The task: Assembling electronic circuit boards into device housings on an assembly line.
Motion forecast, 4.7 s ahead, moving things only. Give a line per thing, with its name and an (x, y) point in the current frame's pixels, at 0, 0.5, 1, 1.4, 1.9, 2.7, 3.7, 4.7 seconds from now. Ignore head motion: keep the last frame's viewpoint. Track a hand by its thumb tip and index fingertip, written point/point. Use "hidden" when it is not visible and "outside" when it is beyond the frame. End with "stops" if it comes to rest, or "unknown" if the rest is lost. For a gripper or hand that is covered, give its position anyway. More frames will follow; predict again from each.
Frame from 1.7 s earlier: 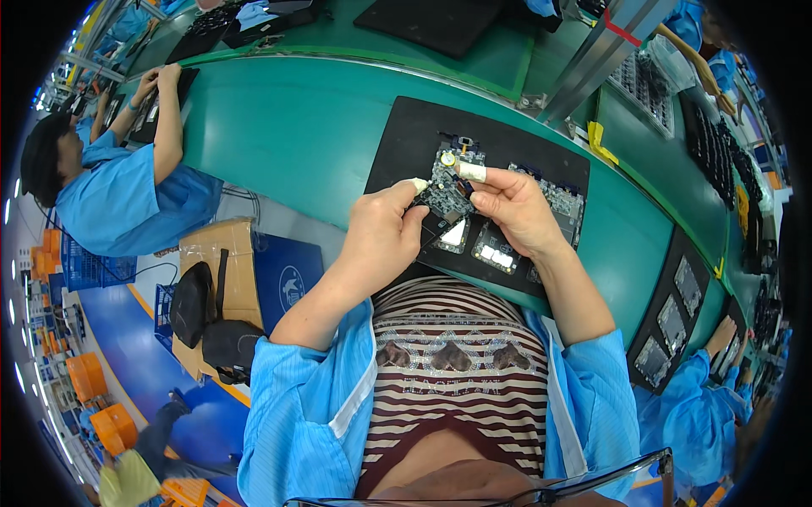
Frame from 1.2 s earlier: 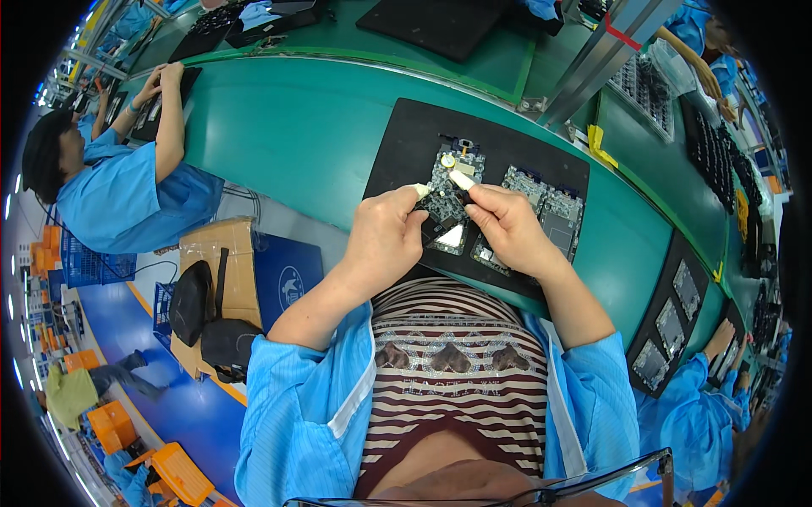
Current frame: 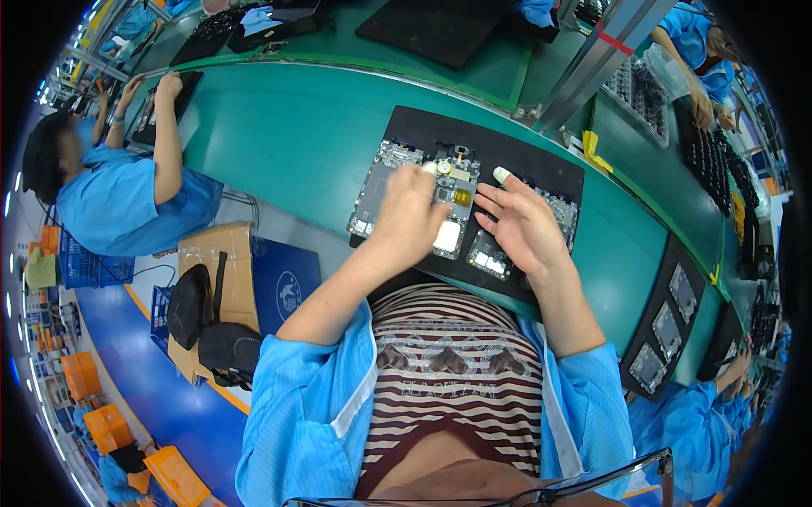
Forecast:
phone circuit board: (450, 200) (431, 180) (447, 221) (465, 241) (468, 240) stops
left hand: (444, 208)/(430, 180) (446, 198)/(423, 161) (429, 204)/(417, 203) (441, 217)/(438, 219) (438, 219)/(429, 224) (443, 217)/(441, 219) (452, 223)/(448, 226) (455, 224)/(441, 231)
right hand: (501, 189)/(493, 174) (471, 182)/(458, 158) (486, 175)/(472, 157) (486, 205)/(466, 181) (502, 196)/(478, 181) (501, 199)/(483, 179) (510, 200)/(491, 182) (504, 203)/(490, 182)

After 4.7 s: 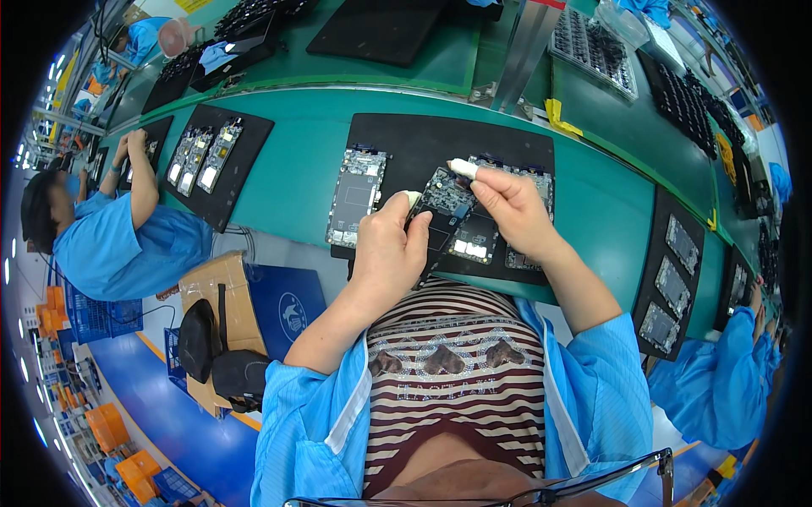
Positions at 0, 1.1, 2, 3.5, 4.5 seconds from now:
phone circuit board: (355, 196) (355, 196) (355, 196) (355, 196) (446, 206)
phone circuit board: (436, 226) (442, 231) (447, 229) (429, 203) (500, 231)
phone circuit board: (478, 221) (478, 221) (478, 221) (478, 221) (549, 253)
phone circuit board: (530, 219) (530, 219) (530, 219) (530, 219) (593, 278)
black foam tray: (447, 198) (447, 198) (447, 198) (447, 198) (532, 235)
left hand: (425, 216)/(412, 226) (432, 218)/(424, 222) (431, 222)/(422, 229) (422, 223)/(400, 180) (396, 208)/(390, 179)
right hand: (471, 187)/(454, 168) (478, 193)/(462, 174) (479, 187)/(459, 176) (564, 224)/(571, 197) (609, 272)/(610, 237)

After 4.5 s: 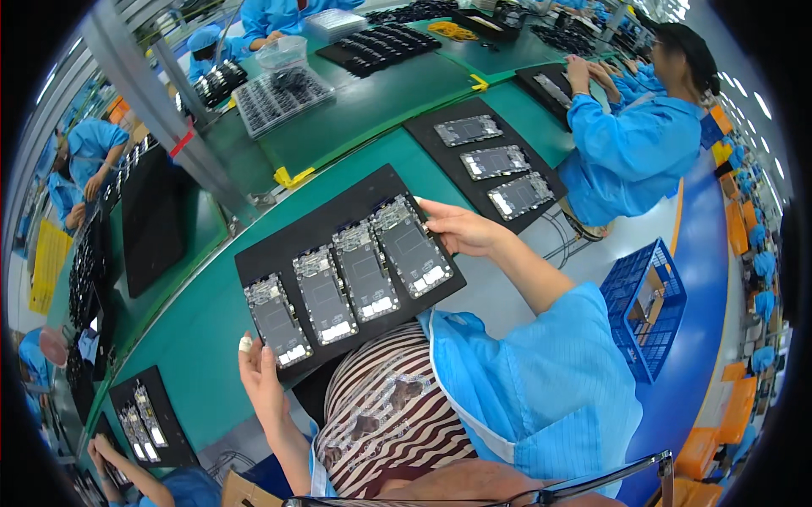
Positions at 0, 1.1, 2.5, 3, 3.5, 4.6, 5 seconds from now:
phone circuit board: (277, 321) (442, 114) stops
phone circuit board: (325, 295) (480, 133) stops
phone circuit board: (365, 270) (513, 149) (502, 161) stops
phone circuit board: (410, 246) (546, 167) (523, 186) stops
black foam tray: (346, 273) (496, 140) (485, 153) stops
black foam tray: (148, 421) (148, 421) (171, 405) (234, 344) (245, 339) stops
phone circuit board: (150, 416) (150, 416) (150, 416) (192, 344) (204, 326) (266, 312) (273, 317)
left hand: (265, 350)/(247, 335) (306, 288)/(310, 274) (214, 342)/(197, 359) (285, 290)/(255, 288) (232, 307)/(224, 304) (282, 320)/(281, 312) (283, 323)/(284, 318)
right hand: (427, 223)/(407, 202) (562, 192)/(569, 168) (322, 256)/(294, 241) (291, 232)/(279, 211) (290, 239)/(276, 221) (288, 288)/(258, 266) (285, 278)/(270, 282)

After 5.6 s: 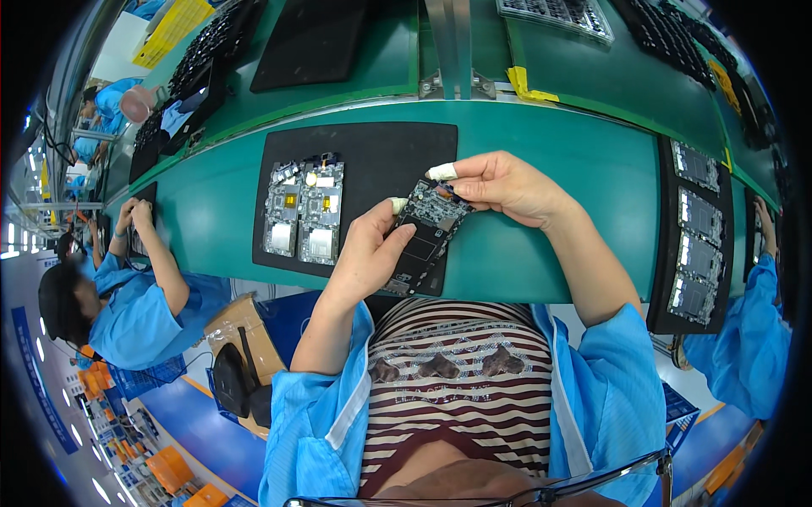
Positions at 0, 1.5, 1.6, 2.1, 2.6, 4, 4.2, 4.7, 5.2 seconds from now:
phone circuit board: (421, 236) (423, 234) (423, 230) (420, 212) stops
phone circuit board: (321, 210) (321, 210) (321, 210) (320, 203) (290, 203) (412, 249) (416, 243) stops
left hand: (413, 227)/(418, 218) (414, 214)/(410, 210) (415, 211)/(410, 207) (360, 205)/(329, 196) (297, 201)/(294, 205) (403, 229)/(401, 227) (403, 225)/(400, 226) (402, 224)/(391, 233) (397, 228)/(388, 237)
right hand: (454, 188)/(431, 174) (447, 189)/(440, 195) (444, 182)/(430, 183) (471, 149)/(465, 125) (471, 150)/(466, 125) (448, 192)/(425, 192) (446, 190)/(423, 190) (444, 200)/(422, 188) (439, 207)/(415, 200)

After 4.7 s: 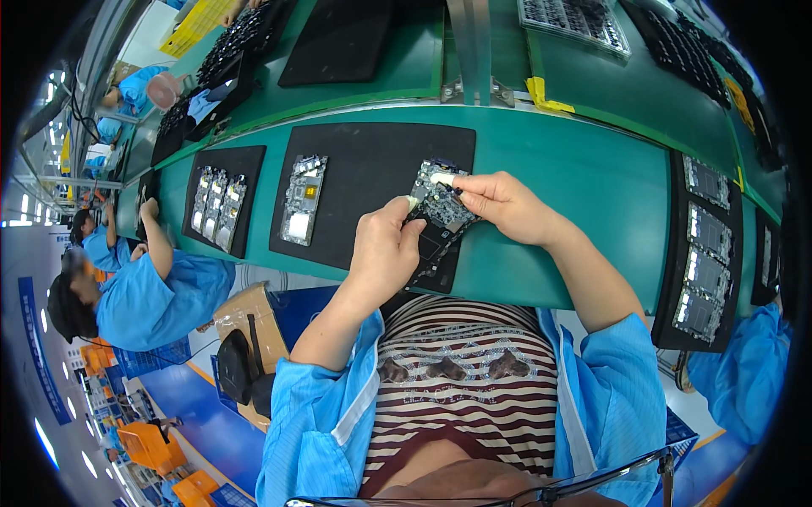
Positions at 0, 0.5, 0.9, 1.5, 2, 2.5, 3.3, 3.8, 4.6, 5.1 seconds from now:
phone circuit board: (429, 238) (426, 238) (423, 237) (424, 232) (413, 243) (412, 253) (416, 259) (412, 252) (373, 195) (373, 195)
phone circuit board: (303, 199) (303, 199) (303, 199) (303, 199) (303, 199) (303, 199) (303, 199) (303, 199) (304, 193) (283, 184)
left hand: (417, 220)/(406, 229) (412, 225)/(403, 232) (409, 225)/(403, 226) (409, 214)/(403, 218) (400, 226)/(395, 228) (398, 230)/(398, 231) (409, 226)/(413, 231) (403, 226)/(399, 230) (327, 191)/(309, 184) (280, 177)/(279, 185)
right hand: (459, 200)/(438, 188) (454, 207)/(431, 199) (450, 205)/(432, 187) (455, 196)/(449, 191) (450, 222)/(445, 220) (445, 213)/(452, 219) (445, 202)/(440, 217) (441, 211)/(444, 216) (472, 168)/(461, 154) (474, 168)/(462, 150)

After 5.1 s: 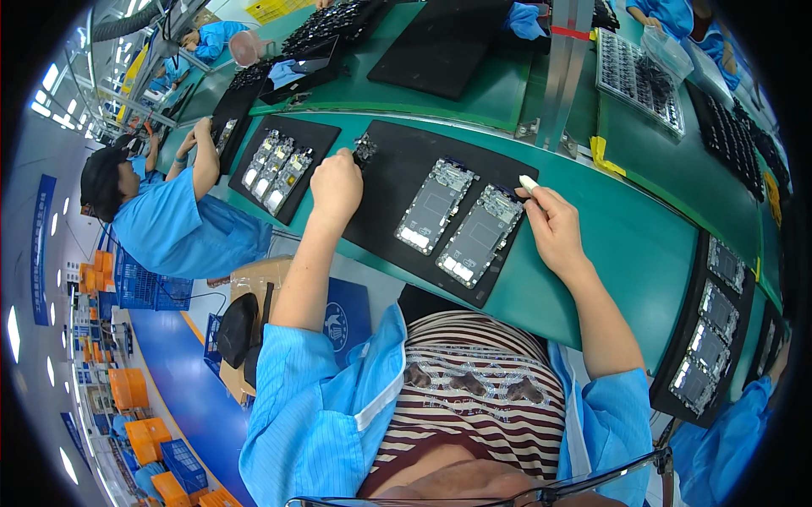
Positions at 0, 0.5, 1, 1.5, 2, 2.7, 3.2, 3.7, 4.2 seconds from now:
phone circuit board: (351, 167) (457, 260) (472, 260) (472, 257) (476, 256) (475, 253) (479, 253) (481, 252) (414, 206)
left hand: (349, 161)/(345, 167) (463, 237)/(471, 237) (457, 244)/(465, 242) (459, 243)/(468, 238) (456, 243)/(460, 243) (460, 241)/(452, 242) (470, 242)/(457, 240) (469, 244)/(465, 237) (417, 183)/(418, 174)
right hand: (530, 203)/(523, 185) (517, 209)/(491, 207) (511, 224)/(491, 213) (509, 225)/(490, 207) (510, 222)/(494, 202) (505, 230)/(496, 234) (507, 223)/(496, 226) (509, 227)/(501, 227) (533, 196)/(530, 173)

